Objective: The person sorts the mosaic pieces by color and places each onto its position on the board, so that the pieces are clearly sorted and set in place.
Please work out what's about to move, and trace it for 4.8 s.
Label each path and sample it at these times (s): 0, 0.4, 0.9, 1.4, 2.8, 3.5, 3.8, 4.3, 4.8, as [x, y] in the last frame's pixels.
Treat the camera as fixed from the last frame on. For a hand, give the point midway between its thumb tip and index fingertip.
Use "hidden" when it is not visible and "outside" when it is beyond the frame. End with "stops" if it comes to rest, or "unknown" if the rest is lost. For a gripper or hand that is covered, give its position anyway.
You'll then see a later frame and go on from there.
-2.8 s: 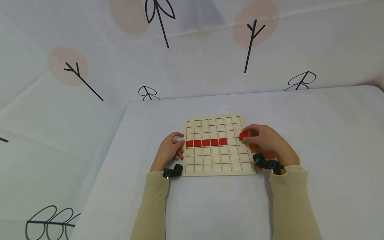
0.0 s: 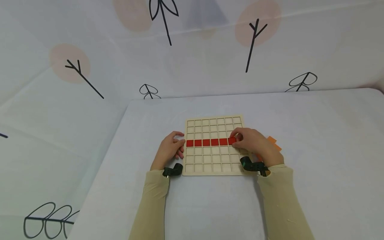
right hand: [238, 142] [238, 143] [238, 143] [240, 137] [256, 125] [259, 129] [259, 132] [257, 134] [256, 134]

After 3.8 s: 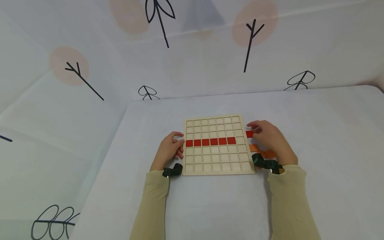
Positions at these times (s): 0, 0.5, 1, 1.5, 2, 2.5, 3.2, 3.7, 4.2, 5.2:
red square tile: [250, 134] [250, 133] [250, 132] [250, 130] [250, 130] [248, 130] [244, 130] [241, 134] [241, 136] [239, 139]
right hand: [258, 131] [255, 133] [255, 133] [256, 130] [257, 127] [255, 127] [250, 132] [248, 134] [249, 136] [247, 140]

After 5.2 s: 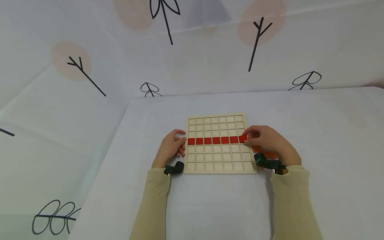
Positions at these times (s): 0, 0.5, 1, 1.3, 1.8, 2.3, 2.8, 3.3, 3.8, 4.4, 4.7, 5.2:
left hand: [191, 136] [191, 136] [191, 137] [191, 136] [191, 137] [191, 137] [192, 137] [185, 120] [168, 113] [175, 121] [186, 126] [192, 135]
right hand: [251, 140] [250, 140] [250, 141] [250, 141] [249, 141] [248, 140] [252, 131] [298, 130] [341, 116] [307, 142] [297, 148] [283, 155]

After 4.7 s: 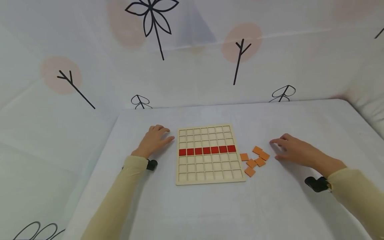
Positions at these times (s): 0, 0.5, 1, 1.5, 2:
left hand: [177, 135] [182, 144] stops
right hand: [279, 153] [267, 160] [267, 158] [267, 152] unknown

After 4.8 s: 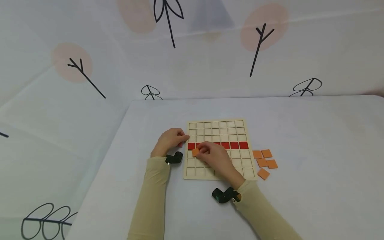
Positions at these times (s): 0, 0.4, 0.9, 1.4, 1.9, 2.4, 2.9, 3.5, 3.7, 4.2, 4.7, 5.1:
right hand: [202, 153] [201, 153] [200, 154] [199, 154] [199, 154] [200, 156] [214, 148] [237, 141] [246, 139] [265, 139] [274, 148] [274, 153]

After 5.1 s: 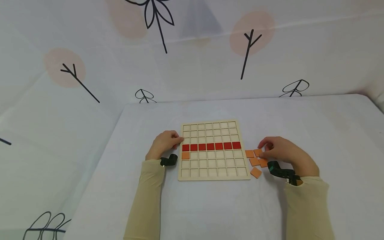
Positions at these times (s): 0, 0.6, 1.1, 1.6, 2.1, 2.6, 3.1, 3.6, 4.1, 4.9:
orange square tile: [259, 153] [258, 152] [255, 146] [248, 142] [232, 143] [222, 146] [214, 150] [206, 152] [197, 153] [194, 154]
right hand: [265, 153] [266, 153] [264, 147] [255, 142] [239, 144] [229, 147] [221, 150] [213, 153] [205, 155] [204, 157]

